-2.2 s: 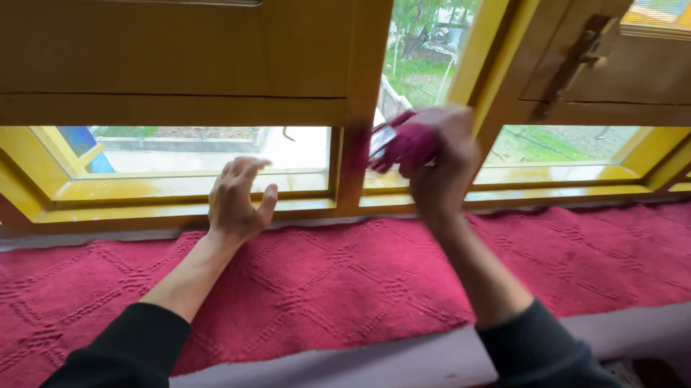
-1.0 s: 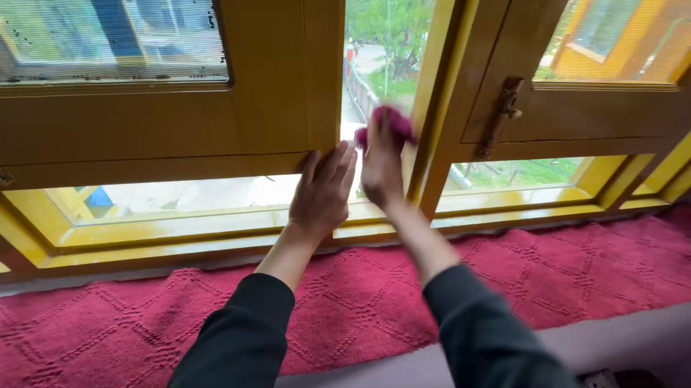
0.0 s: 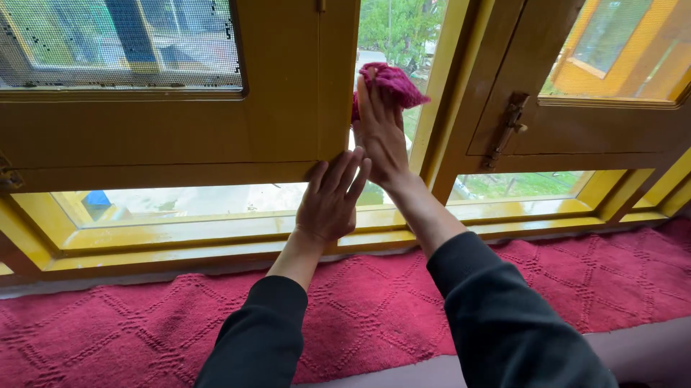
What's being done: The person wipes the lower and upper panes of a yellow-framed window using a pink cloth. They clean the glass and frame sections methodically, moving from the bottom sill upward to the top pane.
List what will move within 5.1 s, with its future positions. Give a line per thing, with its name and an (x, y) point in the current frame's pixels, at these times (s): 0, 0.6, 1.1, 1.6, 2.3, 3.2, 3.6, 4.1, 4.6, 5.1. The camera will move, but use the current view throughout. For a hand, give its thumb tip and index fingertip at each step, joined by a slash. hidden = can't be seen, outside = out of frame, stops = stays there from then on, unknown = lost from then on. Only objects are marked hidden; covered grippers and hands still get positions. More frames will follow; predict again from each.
pink cleaning cloth: (391, 87) (395, 69) (403, 80) (399, 77) (377, 179) (373, 153) (393, 127) (386, 211) (367, 206) (366, 201)
left hand: (346, 194)/(370, 160) (348, 196)/(368, 159) (347, 198)/(366, 163) (344, 196)/(365, 160) (343, 195)/(360, 163) (342, 195)/(354, 162) stops
right hand: (356, 124)/(358, 76) (360, 100)/(361, 62) (362, 107)/(376, 68) (377, 119)/(363, 75) (365, 215)/(350, 173) (340, 183)/(333, 160) (359, 149)/(358, 115) (359, 230)/(357, 211) (356, 237)/(344, 227) (352, 218)/(353, 206)

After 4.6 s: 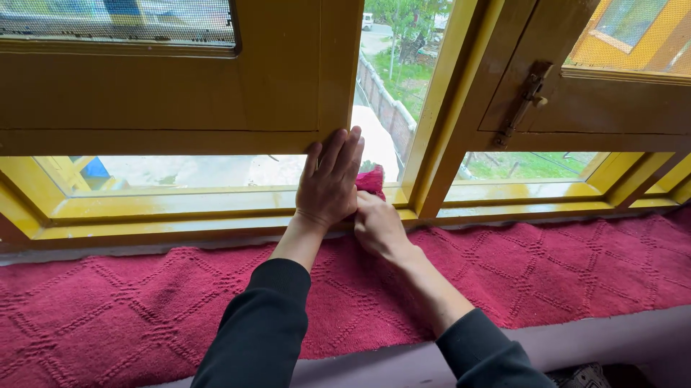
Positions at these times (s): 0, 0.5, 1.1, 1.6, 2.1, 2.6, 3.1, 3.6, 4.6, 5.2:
pink cleaning cloth: (370, 181) (370, 176) (363, 160) (362, 185) (375, 165) (390, 140) (386, 143) (379, 158) (381, 158) (400, 153)
right hand: (358, 213)/(346, 203) (355, 193)/(356, 181) (362, 162)/(364, 163) (348, 190)/(364, 183) (381, 171)/(380, 169) (366, 174)/(369, 131) (360, 173)/(355, 141) (352, 183)/(349, 157) (362, 185)/(364, 155) (370, 187)/(382, 149)

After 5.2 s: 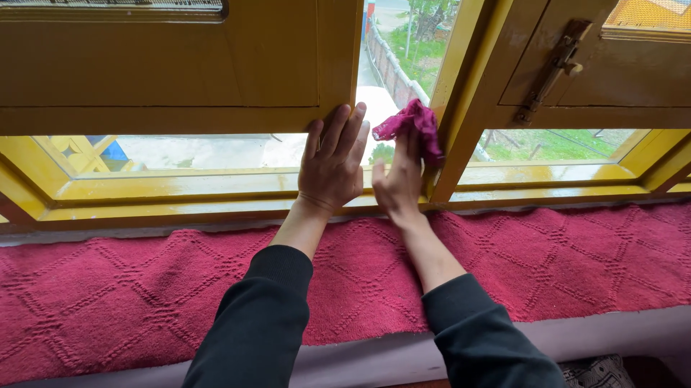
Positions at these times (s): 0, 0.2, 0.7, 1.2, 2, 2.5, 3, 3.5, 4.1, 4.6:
pink cleaning cloth: (412, 127) (377, 143) (387, 149) (397, 147) (384, 149) (386, 148) (388, 147) (385, 150) (389, 131) (411, 34)
right hand: (380, 164)/(394, 123) (351, 170)/(352, 132) (355, 172)/(362, 152) (379, 167)/(383, 157) (354, 166)/(362, 149) (369, 158)/(367, 144) (371, 169)/(382, 158) (368, 168)/(376, 162) (362, 156)/(378, 149) (387, 66)/(387, 56)

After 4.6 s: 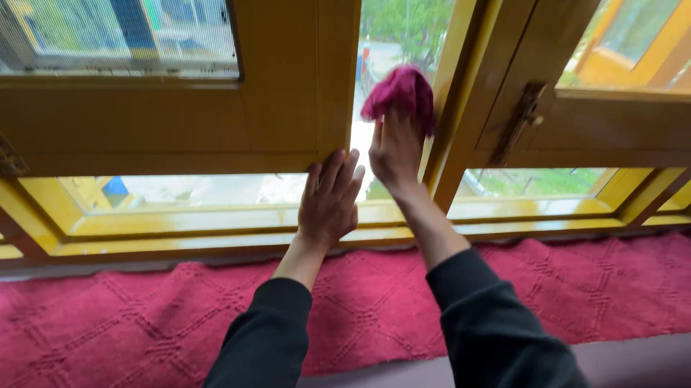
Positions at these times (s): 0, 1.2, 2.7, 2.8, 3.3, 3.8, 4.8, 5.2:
pink cleaning cloth: (401, 97) (394, 49) outside outside outside outside outside outside
left hand: (346, 195)/(362, 164) (355, 204)/(376, 171) (347, 21)/outside (346, 16)/outside (342, 19)/outside (347, 27)/outside (351, 35)/outside (361, 43)/outside
right hand: (380, 122)/(380, 114) (382, 85)/(374, 72) outside (371, 45)/(363, 17) (360, 44)/(361, 31) outside outside outside

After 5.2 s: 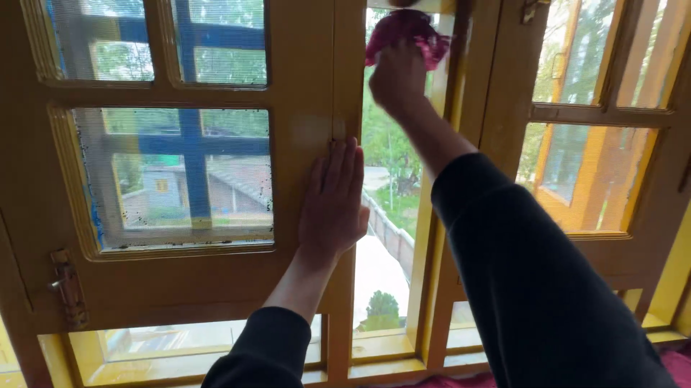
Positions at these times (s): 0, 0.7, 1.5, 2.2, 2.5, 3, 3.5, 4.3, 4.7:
pink cleaning cloth: (406, 38) (409, 36) (386, 203) (380, 249) (392, 165) (398, 256) (391, 278) (398, 231) (389, 277)
left hand: (363, 208)/(359, 149) (361, 202)/(364, 147) (352, 197)/(351, 146) (352, 199)/(352, 146) (355, 193)/(355, 145) (353, 200)/(353, 148) (348, 204)/(351, 154) (354, 202)/(350, 155) (348, 225)/(356, 191)
right hand: (393, 73)/(376, 63) (389, 74)/(387, 69) (363, 212)/(367, 195) (375, 254)/(363, 265) (364, 173)/(373, 143) (370, 256)/(371, 262) (373, 290)/(375, 314) (376, 238)/(374, 252) (368, 277)/(367, 281)

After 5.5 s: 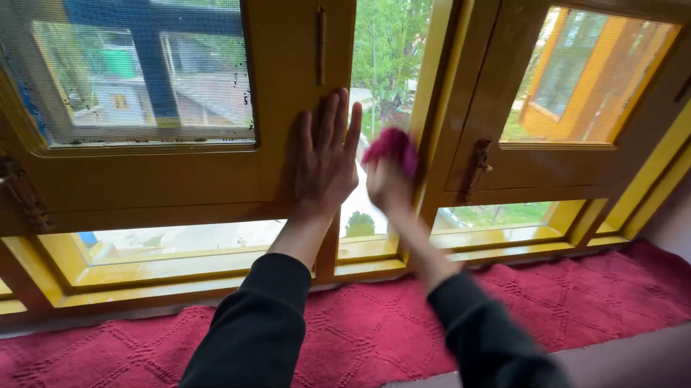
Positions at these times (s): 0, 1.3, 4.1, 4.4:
pink cleaning cloth: (391, 150) (379, 80) (272, 364) outside
left hand: (344, 143)/(361, 102) (351, 147)/(362, 109) (234, 354)/(251, 323) outside
right hand: (365, 166)/(371, 170) (351, 95)/(355, 75) outside/(308, 317) outside

